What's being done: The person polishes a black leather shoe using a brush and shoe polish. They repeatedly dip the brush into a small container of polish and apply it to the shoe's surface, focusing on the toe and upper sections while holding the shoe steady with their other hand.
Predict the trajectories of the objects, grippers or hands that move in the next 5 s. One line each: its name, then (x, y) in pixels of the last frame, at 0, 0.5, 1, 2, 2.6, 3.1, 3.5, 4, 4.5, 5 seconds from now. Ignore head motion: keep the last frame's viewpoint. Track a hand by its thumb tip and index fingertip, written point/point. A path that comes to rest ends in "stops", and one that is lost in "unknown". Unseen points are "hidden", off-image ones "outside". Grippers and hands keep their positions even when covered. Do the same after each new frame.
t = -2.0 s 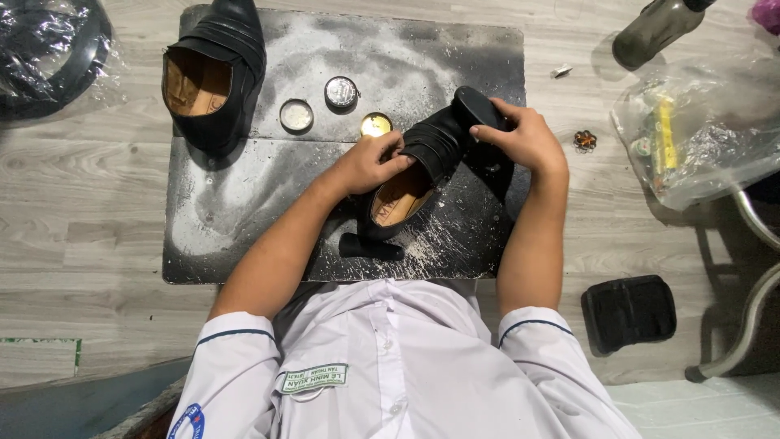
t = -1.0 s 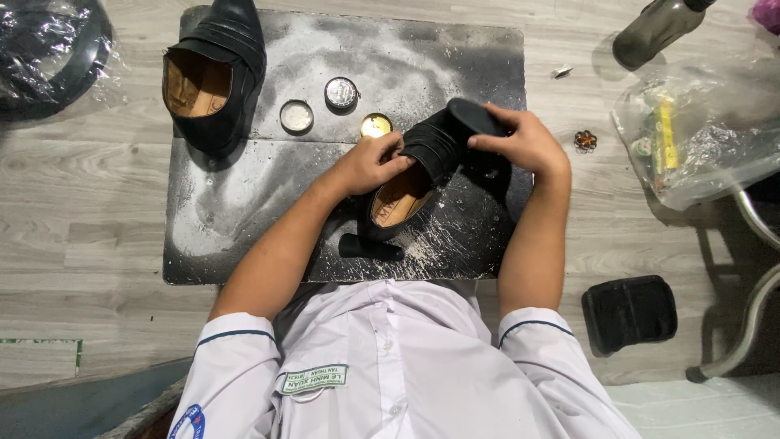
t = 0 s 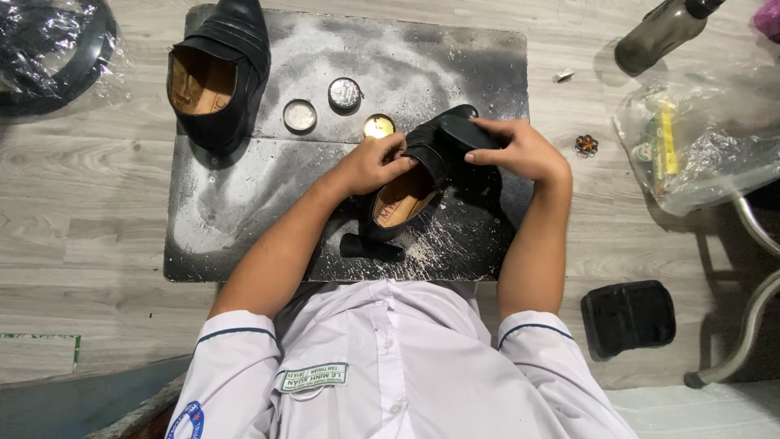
black oval shoe brush: (468, 134) (472, 121) (485, 110) (476, 122) (467, 134) (470, 123) (472, 121) (476, 115) (481, 132) (468, 136)
right hand: (459, 158)/(466, 120) (463, 146)/(477, 113) (468, 138)/(487, 107) (464, 153)/(475, 112) (460, 162)/(466, 120) (465, 149)/(477, 112) (465, 148)/(477, 111) (461, 142)/(477, 107) (476, 154)/(488, 124) (471, 159)/(472, 125)

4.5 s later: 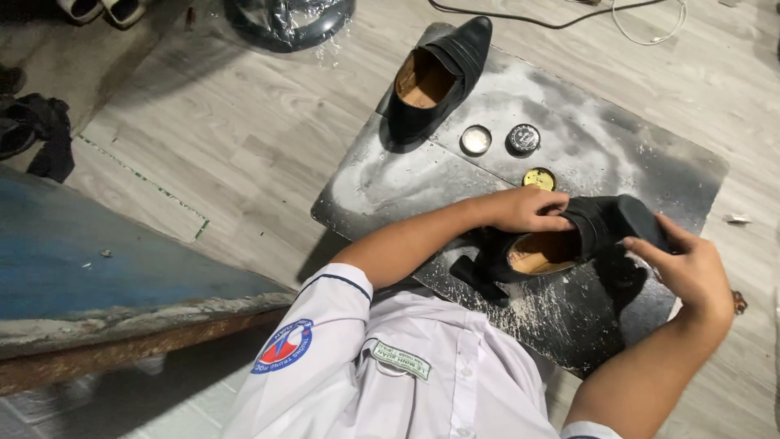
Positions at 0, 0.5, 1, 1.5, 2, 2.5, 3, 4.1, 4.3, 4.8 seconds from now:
black oval shoe brush: (641, 222) (625, 220) (641, 211) (643, 216) (639, 223) (651, 212) (652, 210) (644, 212) stops
left hand: (567, 227)/(550, 220) (561, 223)/(546, 219) (562, 224)/(545, 220) (568, 225)/(553, 216) (567, 227)/(551, 218) (560, 224)/(544, 215) (558, 224)/(545, 216) (561, 228)/(544, 217) (555, 217)/(545, 206) (528, 159)/(512, 115)
right hand: (628, 241)/(649, 217) (619, 243)/(632, 211) (621, 229)/(643, 208) (624, 232)/(650, 207) (622, 247)/(643, 215) (627, 232)/(659, 203) (623, 232)/(656, 209) (622, 228)/(649, 205) (625, 226)/(652, 204) (634, 227)/(643, 200)

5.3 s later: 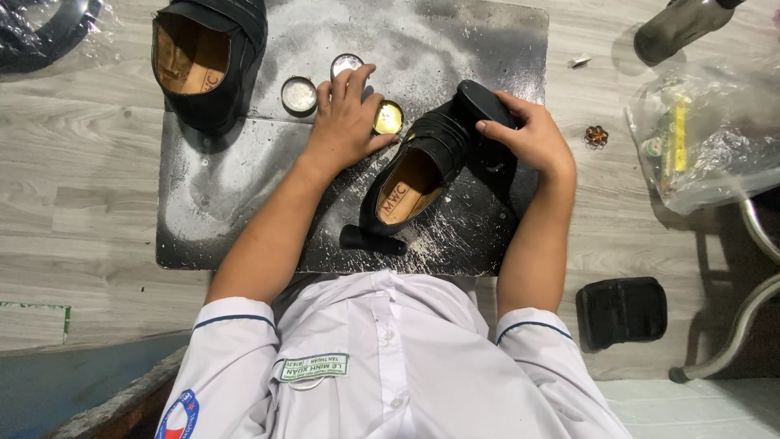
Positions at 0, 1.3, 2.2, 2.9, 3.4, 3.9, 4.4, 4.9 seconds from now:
black oval shoe brush: (486, 105) (488, 99) (460, 91) (435, 103) (429, 109) stops
open tin of yellow polish: (386, 117) (387, 97) (395, 100) (399, 102) (397, 100) hidden hidden hidden
left hand: (395, 141)/(375, 107) (400, 112)/(388, 75) (379, 82)/(392, 71) (387, 92)/(398, 78) (390, 95)/(410, 76) stops
right hand: (480, 126)/(483, 96) (478, 117)/(506, 105) (440, 113)/(481, 70) (421, 128)/(456, 78) (418, 135)/(451, 85) stops

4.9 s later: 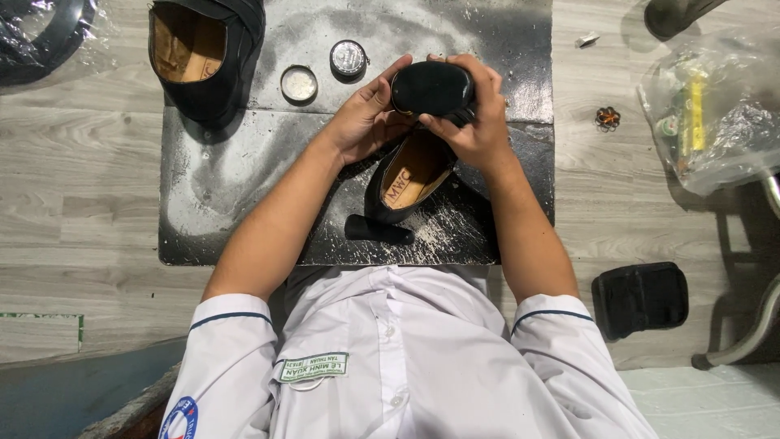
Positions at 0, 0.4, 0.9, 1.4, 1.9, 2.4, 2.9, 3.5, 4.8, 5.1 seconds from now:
black oval shoe brush: (431, 89) (430, 89) (439, 82) (471, 62) (465, 65) (463, 65) (457, 69) (457, 70) (435, 84) (435, 83)
left hand: (386, 81)/(410, 59) (388, 81)/(411, 60) (378, 66)/(411, 57) (383, 74)/(399, 56) (384, 81)/(398, 58) (383, 80)/(398, 58) (394, 84)/(400, 59) (400, 88)/(401, 65) (388, 73)/(406, 61) (389, 74)/(407, 63)
right hand: (420, 118)/(447, 62) (419, 118)/(445, 64) (423, 113)/(458, 60) (456, 84)/(503, 41) (450, 87)/(492, 43) (446, 88)/(489, 43) (439, 95)/(482, 47) (439, 94)/(480, 47) (425, 112)/(448, 58) (424, 111)/(447, 57)

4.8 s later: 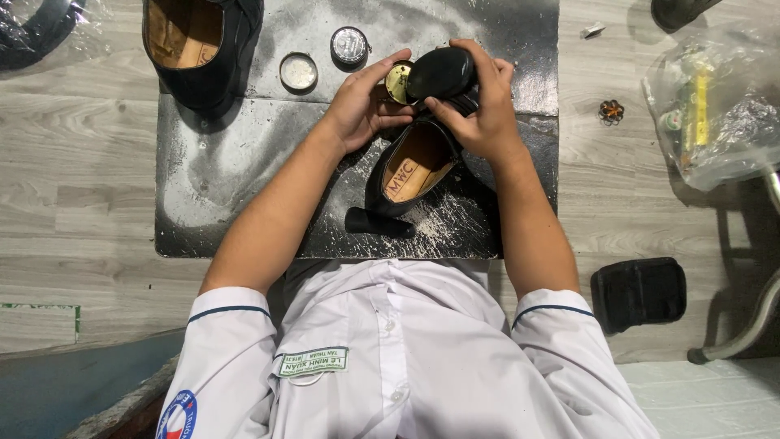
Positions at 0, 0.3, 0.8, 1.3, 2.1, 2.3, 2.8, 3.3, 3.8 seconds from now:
black oval shoe brush: (440, 74) (440, 73) (443, 69) (459, 57) (505, 45) (486, 73) (506, 64) (492, 85) (490, 85)
open tin of yellow polish: (402, 83) (403, 83) (403, 84) (406, 81) (399, 82) (394, 85) (378, 80) (381, 85) (381, 85)
left hand: (391, 63)/(409, 50) (392, 64)/(411, 52) (391, 61)/(413, 54) (389, 58)/(413, 53) (383, 65)/(404, 58) (385, 65)/(398, 61) (402, 100)/(371, 46) (400, 104)/(365, 63) (401, 105)/(363, 61)
right hand: (429, 104)/(453, 47) (428, 103)/(452, 47) (434, 96)/(458, 42) (451, 79)/(480, 28) (525, 44)/(507, 17) (485, 90)/(488, 40) (510, 85)/(539, 42) (490, 113)/(490, 69) (487, 113)/(489, 71)

